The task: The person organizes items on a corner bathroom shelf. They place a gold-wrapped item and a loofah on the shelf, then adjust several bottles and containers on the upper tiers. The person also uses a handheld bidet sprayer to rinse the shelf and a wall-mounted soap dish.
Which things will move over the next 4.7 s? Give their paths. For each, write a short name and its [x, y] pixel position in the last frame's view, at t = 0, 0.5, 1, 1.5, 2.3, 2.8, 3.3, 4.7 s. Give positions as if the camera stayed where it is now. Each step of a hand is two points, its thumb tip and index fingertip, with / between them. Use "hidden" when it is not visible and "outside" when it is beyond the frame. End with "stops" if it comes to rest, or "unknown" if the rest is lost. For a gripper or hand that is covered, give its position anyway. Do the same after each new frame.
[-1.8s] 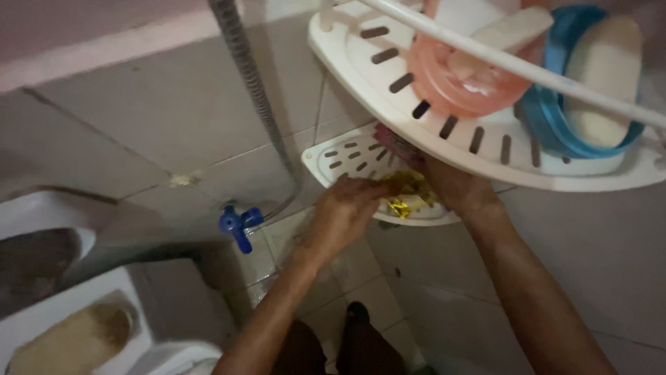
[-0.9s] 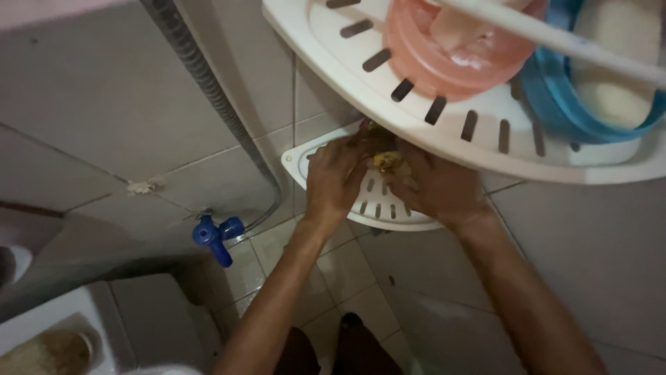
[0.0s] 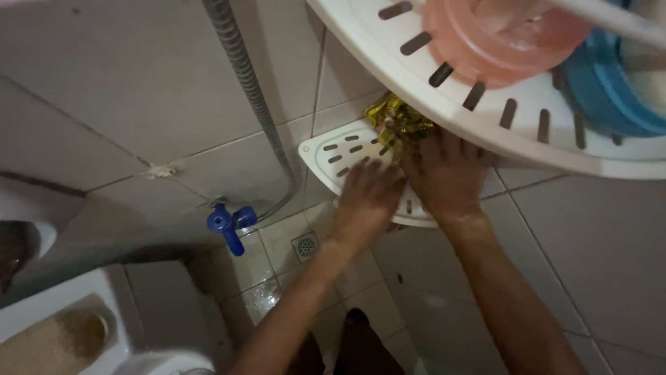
bunch of gold and red foil sachets: [399, 120] [395, 118] [397, 122] [397, 135] [421, 149] [421, 149] [421, 149] [398, 129]
left hand: [394, 192]/[402, 177] [428, 206]/[426, 189] [426, 201]/[423, 181] [418, 204]/[415, 189] [356, 298]/[357, 279] outside/[297, 363] outside [382, 354]/[382, 330]
right hand: [403, 148]/[426, 137] [410, 151]/[436, 135] [416, 145]/[433, 130] [415, 169]/[426, 151] [371, 268]/[373, 253] [294, 372]/[286, 360] outside [403, 164]/[402, 150]

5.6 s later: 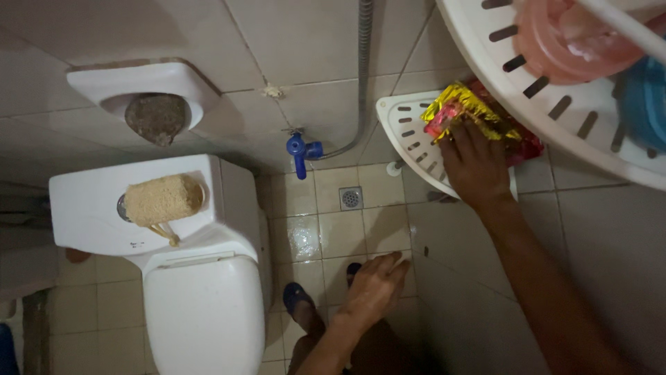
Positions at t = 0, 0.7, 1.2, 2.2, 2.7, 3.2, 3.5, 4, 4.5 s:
left hand: [399, 277]/[406, 261] [398, 279]/[407, 263] [394, 279]/[402, 260] [144, 338]/[138, 321] [115, 310]/[106, 296] [107, 288]/[95, 276] [85, 285]/[63, 272] [72, 281]/[47, 271] [59, 282]/[46, 273]
right hand: [448, 151]/[447, 137] [443, 154]/[449, 141] [428, 189]/[432, 181] [57, 314]/[52, 307] outside outside outside outside outside

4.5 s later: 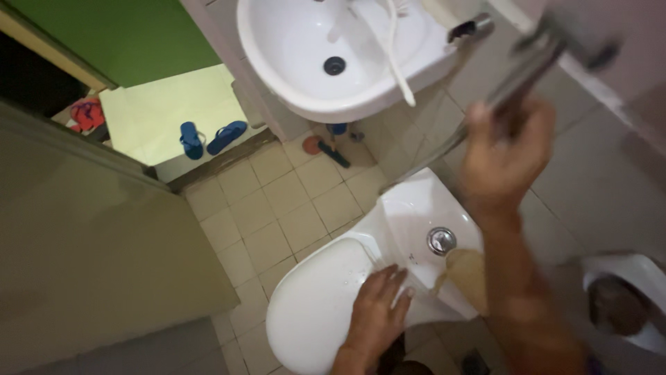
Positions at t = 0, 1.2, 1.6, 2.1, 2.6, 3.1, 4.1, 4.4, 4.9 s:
chrome handheld bidet sprayer: [541, 60] outside outside outside outside outside outside outside outside
left hand: [409, 292]/[404, 272] outside outside outside outside outside outside outside outside
right hand: [478, 107]/[495, 107] outside outside outside outside outside outside outside outside

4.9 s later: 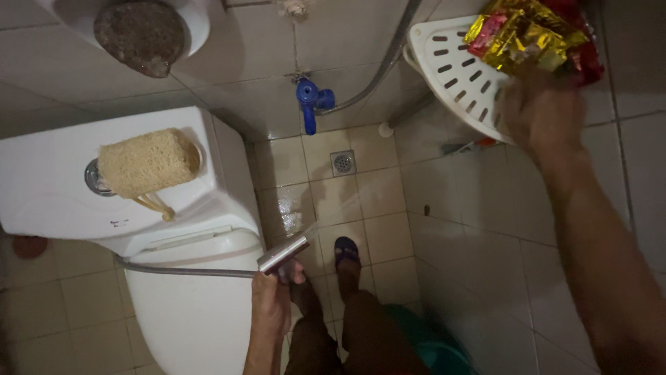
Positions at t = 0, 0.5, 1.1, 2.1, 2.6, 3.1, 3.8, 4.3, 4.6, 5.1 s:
bunch of gold and red foil sachets: [522, 37] [514, 55] [514, 55] [522, 29] [536, 44] [527, 52] [515, 59] [515, 59] [515, 59] [539, 48]
chrome handheld bidet sprayer: [283, 259] [281, 261] [277, 261] [253, 250] [259, 250] [240, 252] [260, 254] [288, 258] [292, 255] [294, 253]
left hand: [267, 273]/[287, 256] [263, 275]/[285, 261] [256, 273]/[283, 256] [234, 267]/[260, 241] [238, 267]/[267, 243] [224, 271]/[252, 250] [238, 270]/[266, 248] [266, 268]/[290, 253] [265, 269]/[296, 254] [266, 268]/[296, 256]
right hand: [515, 84]/[518, 74] [465, 105]/[499, 93] [452, 123]/[473, 100] [509, 78]/[507, 69] [465, 86]/[467, 79] [451, 81]/[459, 60] [432, 122]/[441, 89] [472, 134]/[474, 116] [454, 136]/[462, 113] [469, 88]/[494, 68]

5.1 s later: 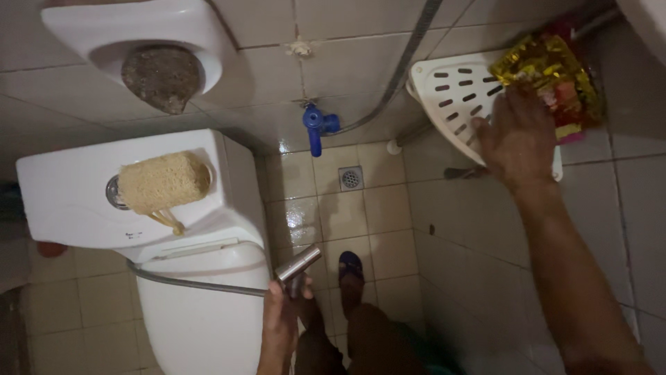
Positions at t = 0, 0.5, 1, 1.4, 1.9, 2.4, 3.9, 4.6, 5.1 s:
bunch of gold and red foil sachets: [546, 79] [533, 103] [495, 123] stops
chrome handheld bidet sprayer: [297, 271] [296, 271] [301, 271] [274, 275] [282, 274] [236, 303] [66, 243] [76, 235] [62, 223]
beige loofah on a small white dish: [163, 182] [163, 182] [163, 182] [163, 182] [163, 182] [163, 182] [163, 182] [157, 180] [216, 194]
left hand: [269, 285]/[298, 273] [268, 285]/[299, 270] [272, 283]/[299, 269] [257, 284]/[278, 264] [252, 295]/[283, 278] [213, 330]/[214, 312] [47, 261]/[35, 249] [62, 253]/[51, 240] [30, 239]/[26, 226]
right hand: [474, 118]/[500, 100] [477, 139]/[477, 124] [462, 169]/[464, 154] [451, 174]/[457, 161] [442, 180]/[442, 170] [439, 193]/[445, 186] [186, 171]/[192, 175] [188, 185]/[193, 176] [234, 201]/[246, 193]

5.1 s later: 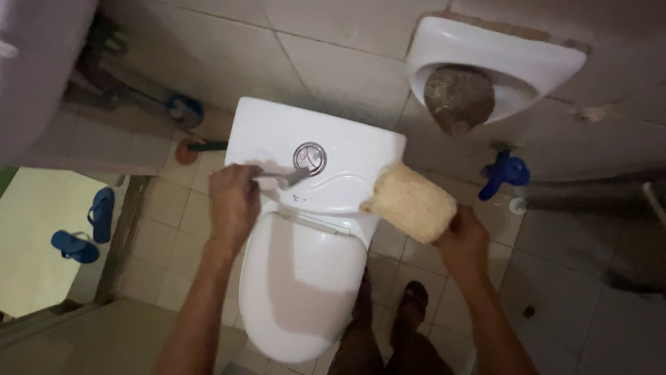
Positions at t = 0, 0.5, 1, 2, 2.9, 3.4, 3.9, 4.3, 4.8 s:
chrome handheld bidet sprayer: [279, 179] [302, 154] [350, 176] [351, 165] stops
beige loofah on a small white dish: [413, 203] [454, 243] [467, 255] [477, 265] [489, 267] [532, 293] [559, 292] [610, 276] [665, 254]
left hand: [254, 184]/[258, 172] [275, 152]/[282, 136] [328, 174]/[338, 157] [341, 173]/[343, 145] [377, 226]/[362, 197] [503, 318]/[495, 302] [551, 316]/[546, 305] [605, 304]/[603, 295] [644, 277]/[638, 275]
right hand: [433, 219]/[441, 214] [470, 260]/[476, 263] [480, 270]/[486, 271] [489, 281]/[494, 278] [507, 286]/[506, 282] [557, 321]/[554, 320] [583, 329]/[577, 322] [631, 327]/[625, 315] outside

